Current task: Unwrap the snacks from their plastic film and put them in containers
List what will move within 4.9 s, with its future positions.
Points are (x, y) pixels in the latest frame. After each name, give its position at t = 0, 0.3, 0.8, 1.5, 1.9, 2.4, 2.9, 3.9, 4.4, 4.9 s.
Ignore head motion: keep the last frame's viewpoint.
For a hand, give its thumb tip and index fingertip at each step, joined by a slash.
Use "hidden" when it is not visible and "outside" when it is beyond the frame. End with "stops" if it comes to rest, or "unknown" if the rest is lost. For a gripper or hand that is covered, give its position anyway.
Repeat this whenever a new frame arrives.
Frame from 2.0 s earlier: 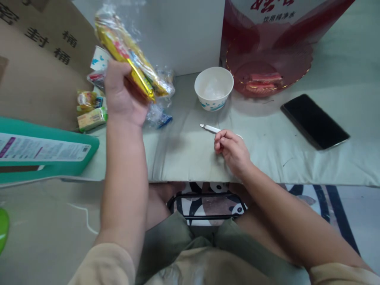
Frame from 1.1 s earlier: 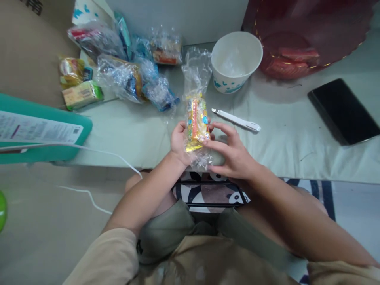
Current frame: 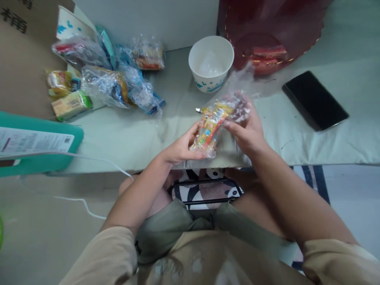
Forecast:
yellow snack packets: (211, 127) (207, 134) (196, 123) (192, 118) (177, 111) (195, 120) (197, 124) (206, 138) (203, 135) (202, 128)
clear plastic film: (229, 103) (216, 131) (199, 113) (191, 112) (175, 104) (196, 111) (185, 108) (182, 133) (176, 131) (195, 149)
white utility knife: (199, 110) (199, 110) (199, 110) (229, 109) (208, 124) (239, 107) stops
left hand: (207, 158)/(210, 120) (213, 156)/(202, 109) (208, 143)/(201, 121) (196, 135)/(187, 119) (186, 121)/(173, 112) (206, 136)/(174, 103) (187, 124)/(176, 111) (175, 122)/(173, 128) (158, 117)/(164, 122) (186, 144)/(184, 123)
right hand: (221, 125)/(226, 99) (211, 133)/(203, 124) (204, 143)/(192, 127) (234, 114)/(230, 128) (219, 133)/(220, 144) (243, 116)/(243, 106) (219, 136)/(216, 138) (215, 146)/(213, 138) (215, 152)/(214, 154) (211, 145)/(202, 141)

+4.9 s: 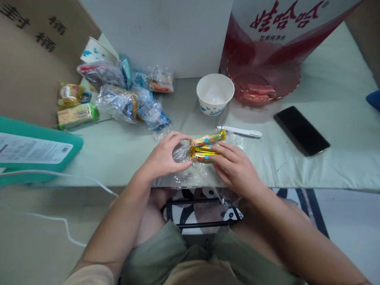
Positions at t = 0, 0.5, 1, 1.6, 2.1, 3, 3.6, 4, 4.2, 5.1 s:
yellow snack packets: (207, 146) (203, 150) (224, 143) (296, 53) (261, 74) stops
clear plastic film: (199, 166) (202, 173) (200, 163) (216, 158) (200, 159) (206, 154) (212, 148) (212, 150) (215, 154) (205, 149)
left hand: (190, 161)/(190, 141) (190, 146)/(188, 147) (187, 151)/(179, 141) (189, 151)/(184, 142) (186, 136)/(184, 129) (202, 180)/(210, 176) (186, 163)/(190, 155) (176, 148)/(177, 148) (181, 151)/(178, 133) (204, 159)/(206, 156)
right hand: (215, 163)/(206, 159) (207, 160)/(200, 137) (213, 157)/(220, 131) (264, 85)/(286, 53) (213, 161)/(208, 150) (230, 198)/(217, 174) (248, 144)/(252, 145) (249, 146)/(263, 131) (247, 156)/(255, 134) (208, 152)/(212, 148)

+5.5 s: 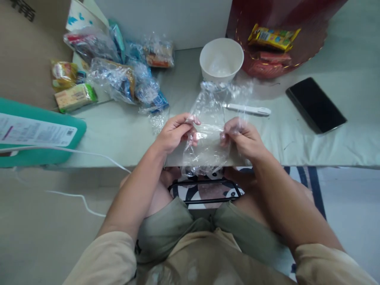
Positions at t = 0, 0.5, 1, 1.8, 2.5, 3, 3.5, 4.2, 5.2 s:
clear plastic film: (211, 127) (211, 144) (210, 133) (210, 122) (235, 45) (222, 62) stops
blue snack packets: (154, 98) (154, 98) (154, 98) (154, 98) (154, 98) (154, 98) (154, 102) (157, 104) (204, 125)
clear plastic film: (153, 100) (153, 100) (153, 100) (153, 100) (153, 100) (153, 100) (152, 99) (160, 108) (202, 132)
left hand: (195, 125)/(198, 126) (201, 123)/(198, 133) (207, 128)/(202, 124) (190, 123)/(190, 118) (215, 54)/(226, 47) (231, 44)/(235, 42) (162, 112)/(142, 92) (164, 125)/(169, 127) (205, 124)/(195, 104)
right hand: (221, 130)/(222, 132) (226, 117)/(223, 135) (216, 127)/(218, 114) (220, 127)/(226, 123) (246, 105)/(238, 113) (252, 100)/(246, 109) (233, 109)/(231, 118) (230, 111)/(227, 119) (200, 129)/(201, 117)

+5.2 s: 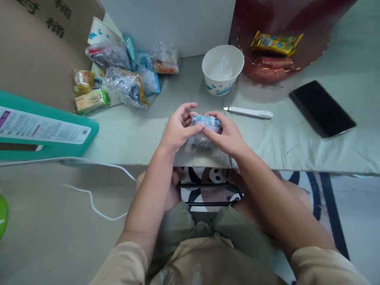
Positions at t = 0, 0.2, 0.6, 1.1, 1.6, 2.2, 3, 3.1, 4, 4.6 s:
white utility knife: (248, 112) (248, 112) (248, 112) (245, 108) (211, 118) (246, 114) (250, 116) stops
blue snack packets: (205, 127) (219, 111) (209, 111) (196, 112) (202, 114) (192, 111) (210, 132) (212, 132) (213, 123) (213, 124)
clear plastic film: (203, 133) (222, 109) (208, 110) (197, 110) (203, 111) (192, 108) (200, 121) (200, 121) (193, 120) (204, 140)
left hand: (206, 126)/(197, 106) (220, 123)/(209, 107) (212, 113)/(199, 98) (195, 120)/(189, 103) (203, 122)/(193, 101) (198, 117)/(185, 101) (191, 108)/(185, 110) (189, 106)/(183, 109) (171, 104)/(173, 106) (191, 121)/(185, 125)
right hand: (200, 130)/(202, 120) (219, 114)/(227, 109) (211, 123)/(216, 119) (247, 116)/(249, 114) (216, 128)/(217, 138) (248, 119)/(249, 116) (223, 134)/(215, 132) (228, 131)/(223, 135) (239, 127)/(236, 129) (226, 143)/(219, 137)

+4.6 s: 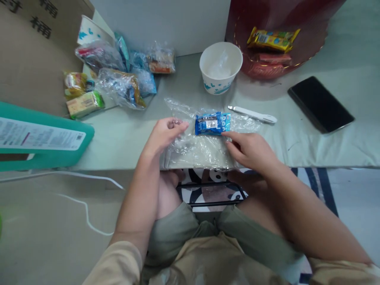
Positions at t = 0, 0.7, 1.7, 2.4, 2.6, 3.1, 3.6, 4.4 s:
blue snack packets: (213, 123) (221, 121) (293, 20) (258, 56) stops
clear plastic film: (205, 141) (195, 112) (211, 129) (191, 118) (189, 117) (202, 120) (200, 129) (203, 127)
left hand: (191, 122)/(184, 127) (180, 122)/(180, 124) (177, 118)/(176, 121) (150, 116)/(149, 120) (153, 112)/(151, 116) (183, 152)/(180, 124) (154, 107)/(159, 126) (177, 120)/(180, 120)
right hand: (228, 143)/(220, 137) (215, 134)/(213, 106) (289, 30)/outside (212, 166)/(201, 153) (208, 165)/(208, 166) (242, 119)/(239, 124) (252, 116)/(244, 109) (225, 130)/(238, 112)

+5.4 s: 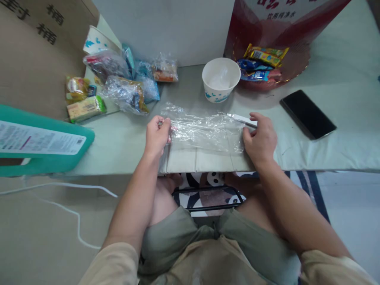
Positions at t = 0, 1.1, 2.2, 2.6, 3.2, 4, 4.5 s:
clear plastic film: (205, 131) (205, 126) (203, 126) (209, 134) (210, 129) (207, 132) (209, 120)
left hand: (170, 118)/(166, 125) (202, 134)/(201, 131) (184, 109)/(194, 120) (181, 108)/(190, 119) (199, 124)/(187, 102) (193, 122)/(193, 122) (181, 120)/(180, 115)
right hand: (246, 129)/(248, 115) (209, 122)/(216, 121) (211, 134)/(206, 125) (223, 129)/(218, 134) (215, 126)/(229, 98) (219, 121)/(218, 124) (215, 127)/(221, 121)

